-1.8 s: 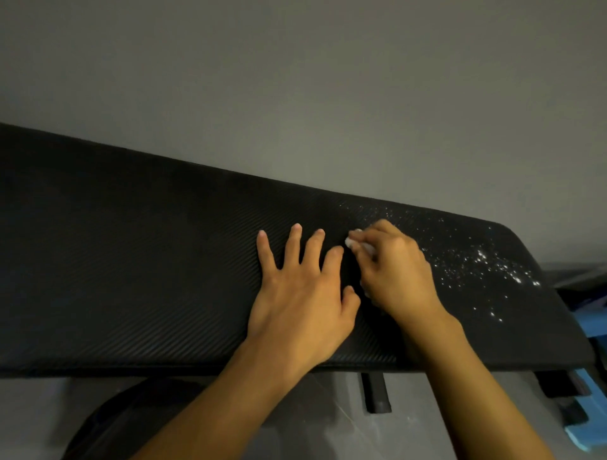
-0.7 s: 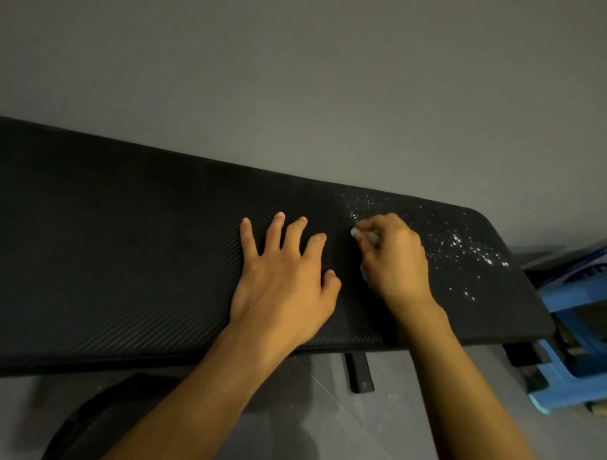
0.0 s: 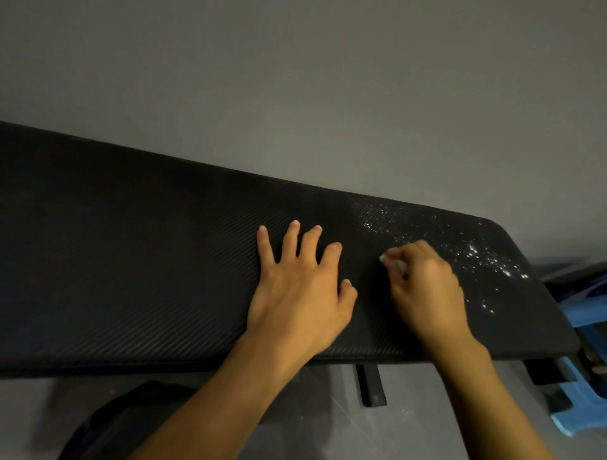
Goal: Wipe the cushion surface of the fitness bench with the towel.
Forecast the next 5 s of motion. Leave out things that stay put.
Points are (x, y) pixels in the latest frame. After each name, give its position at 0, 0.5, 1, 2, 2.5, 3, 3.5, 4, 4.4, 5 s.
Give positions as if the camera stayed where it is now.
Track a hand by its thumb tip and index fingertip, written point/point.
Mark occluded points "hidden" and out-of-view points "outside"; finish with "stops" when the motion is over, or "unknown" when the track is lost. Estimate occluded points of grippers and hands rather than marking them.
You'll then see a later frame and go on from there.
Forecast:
small grey-white towel: (399, 267) (378, 219) (363, 201) (396, 222) (370, 193) (390, 214) (402, 197) (431, 265) (435, 256) (444, 266)
left hand: (348, 277)/(335, 238) (349, 281)/(334, 242) (350, 280)/(335, 239) (382, 235)/(368, 211) (379, 239)/(362, 225) (378, 238)/(366, 221) (401, 255)/(384, 231) (408, 255)/(393, 224) stops
right hand: (385, 257)/(384, 255) (365, 213)/(367, 210) (354, 196)/(356, 193) (396, 220)/(388, 224) (372, 187)/(367, 190) (395, 206)/(387, 207) (405, 193)/(401, 196) (422, 257)/(415, 259) (425, 249)/(418, 245) (427, 256)/(423, 254)

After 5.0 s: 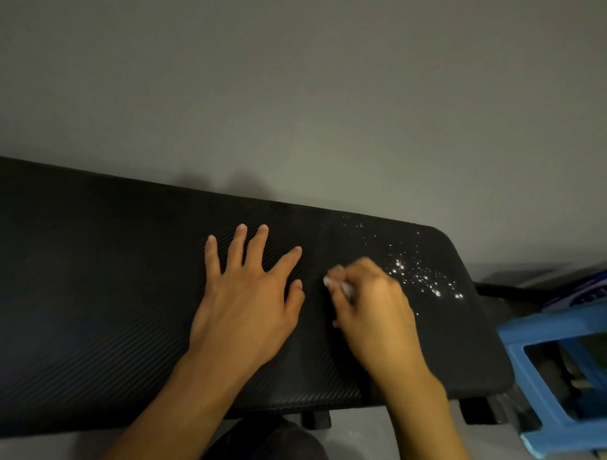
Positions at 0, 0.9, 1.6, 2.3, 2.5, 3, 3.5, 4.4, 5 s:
small grey-white towel: (345, 288) (360, 386) (398, 360) (390, 335) (423, 338) (391, 313) (358, 294) (361, 298) (357, 214)
left hand: (298, 279)/(296, 241) (306, 310)/(304, 286) (329, 328)/(321, 285) (329, 328)/(320, 286) (328, 328)/(320, 286) (328, 328)/(320, 287) (325, 329)/(320, 287) (326, 328)/(318, 286) (331, 326)/(325, 282)
right hand: (326, 277)/(324, 274) (341, 369)/(338, 358) (385, 347)/(381, 341) (380, 319)/(377, 312) (414, 327)/(411, 321) (386, 301)/(386, 295) (349, 285)/(347, 279) (348, 284)/(345, 277) (360, 211)/(358, 210)

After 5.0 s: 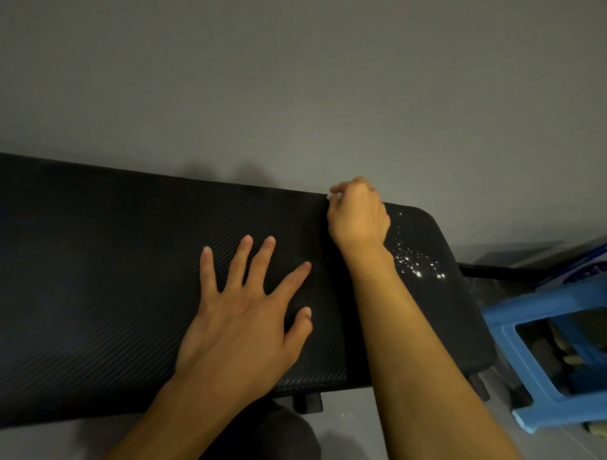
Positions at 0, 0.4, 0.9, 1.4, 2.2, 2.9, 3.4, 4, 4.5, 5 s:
small grey-white towel: (335, 196) (320, 201) (368, 255) (373, 260) (375, 240) (377, 282) (380, 248) (359, 235) (379, 302) (425, 306)
left hand: (304, 310)/(300, 266) (304, 309)/(300, 266) (303, 310)/(297, 274) (344, 289)/(342, 248) (349, 295)/(341, 252) (343, 297)/(330, 262) (343, 297)/(332, 262) (341, 294)/(330, 259) (347, 296)/(345, 275) (397, 303)/(395, 266)
right hand: (337, 192)/(337, 191) (327, 199)/(325, 201) (360, 247)/(360, 239) (366, 251)/(366, 244) (369, 233)/(371, 224) (367, 272)/(367, 257) (378, 243)/(378, 233) (357, 231)/(354, 224) (371, 299)/(372, 279) (416, 302)/(414, 282)

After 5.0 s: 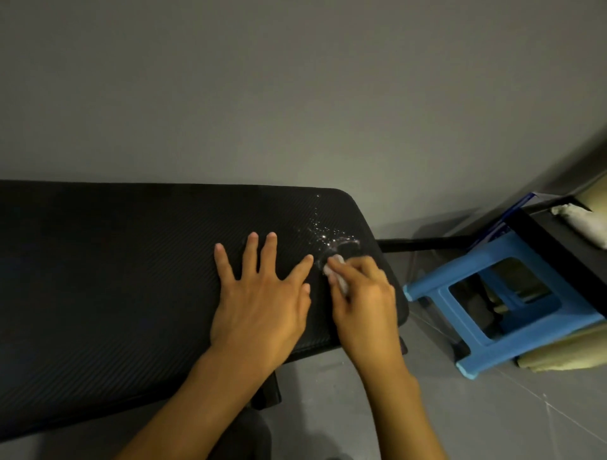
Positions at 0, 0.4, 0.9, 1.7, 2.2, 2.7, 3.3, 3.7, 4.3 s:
small grey-white towel: (340, 277) (342, 269) (343, 241) (324, 256) (329, 224) (322, 199) (294, 225) (321, 201) (323, 268)
left hand: (305, 278)/(308, 244) (301, 290)/(300, 264) (301, 291)/(299, 263) (299, 290)/(287, 259) (298, 291)/(283, 261) stops
right hand: (330, 275)/(329, 257) (332, 266)/(329, 252) (335, 235)/(332, 225) (308, 250)/(302, 240) (316, 218)/(311, 210) (311, 193)/(308, 190) (281, 223)/(275, 216) (309, 199)/(304, 195) (308, 261)/(304, 250)

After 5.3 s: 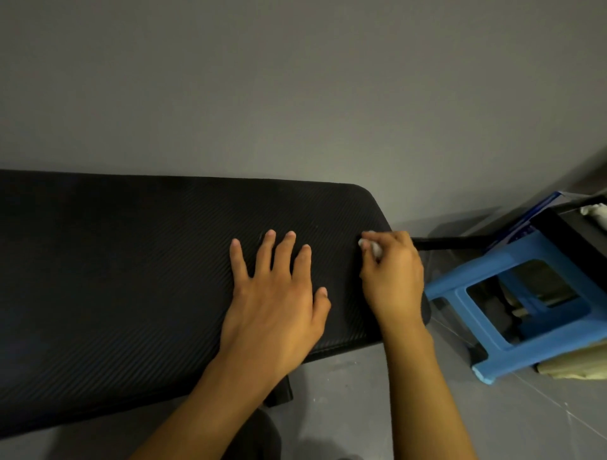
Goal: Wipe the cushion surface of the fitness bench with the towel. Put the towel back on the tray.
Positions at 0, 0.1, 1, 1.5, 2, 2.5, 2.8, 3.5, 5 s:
small grey-white towel: (375, 248) (368, 242) (352, 250) (358, 286) (344, 266) outside hidden hidden outside
left hand: (319, 289)/(296, 256) (319, 290)/(297, 255) (318, 290)/(300, 256) (323, 293)/(316, 269) (314, 282)/(315, 266) unknown
right hand: (364, 239)/(363, 232) (359, 234)/(359, 226) (338, 239)/(336, 230) (344, 275)/(343, 258) (353, 241)/(351, 225) outside unknown

